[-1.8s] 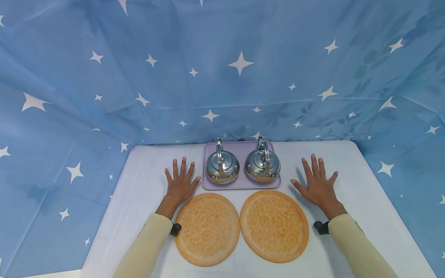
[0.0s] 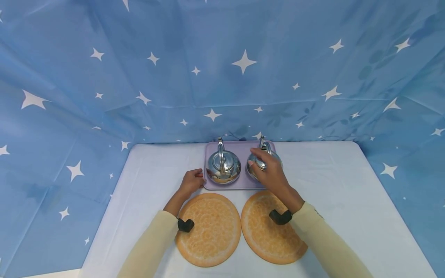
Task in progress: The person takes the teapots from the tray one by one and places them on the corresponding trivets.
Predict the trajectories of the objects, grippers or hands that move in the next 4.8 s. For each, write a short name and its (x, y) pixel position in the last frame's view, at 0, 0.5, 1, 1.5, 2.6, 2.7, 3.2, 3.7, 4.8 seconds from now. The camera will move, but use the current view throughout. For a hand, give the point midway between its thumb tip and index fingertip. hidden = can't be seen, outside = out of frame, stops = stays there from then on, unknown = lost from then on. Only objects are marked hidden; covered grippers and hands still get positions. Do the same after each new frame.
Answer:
right hand: (254, 156) (243, 158) (237, 160) (232, 160) (222, 162) stops

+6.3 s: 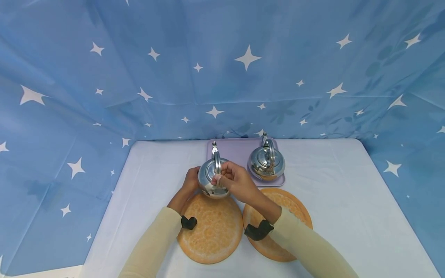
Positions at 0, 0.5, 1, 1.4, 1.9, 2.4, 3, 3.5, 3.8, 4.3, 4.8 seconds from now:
shiny steel teapot: (215, 178) (212, 185) (211, 191) (210, 194) (208, 199) (208, 204) (209, 210) (210, 213) (210, 213) (211, 214) (212, 218)
right hand: (219, 176) (216, 185) (215, 191) (213, 195) (211, 201) (210, 206) (210, 215) (211, 218) (211, 218) (211, 220) (212, 224)

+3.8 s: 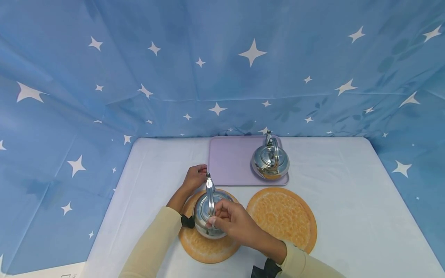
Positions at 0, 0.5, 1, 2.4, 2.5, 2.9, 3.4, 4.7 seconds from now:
right hand: (213, 219) (214, 221) (215, 226) (220, 216) (224, 211) (233, 201) (239, 194) (258, 176)

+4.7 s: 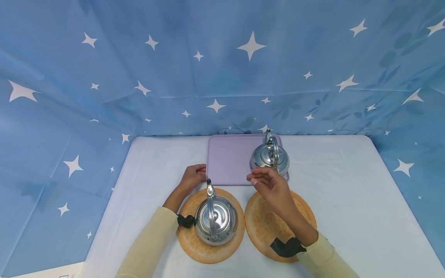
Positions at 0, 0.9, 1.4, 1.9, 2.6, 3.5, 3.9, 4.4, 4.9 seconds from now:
right hand: (256, 177) (267, 172) (271, 168) (277, 166) (286, 159) (284, 156) (280, 157) (279, 157) (277, 155)

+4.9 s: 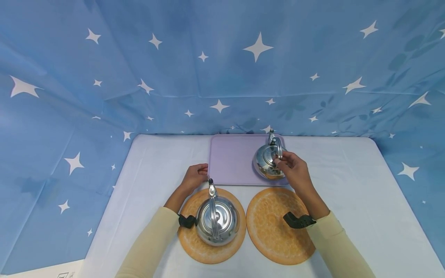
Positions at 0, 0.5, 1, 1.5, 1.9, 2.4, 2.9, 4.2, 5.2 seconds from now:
shiny steel teapot: (272, 161) (271, 161) (272, 161) (272, 161) (272, 162) (273, 164) (274, 165) (279, 170) (288, 196)
right hand: (281, 156) (279, 158) (279, 158) (280, 158) (280, 159) (281, 161) (282, 162) (288, 173) (300, 204)

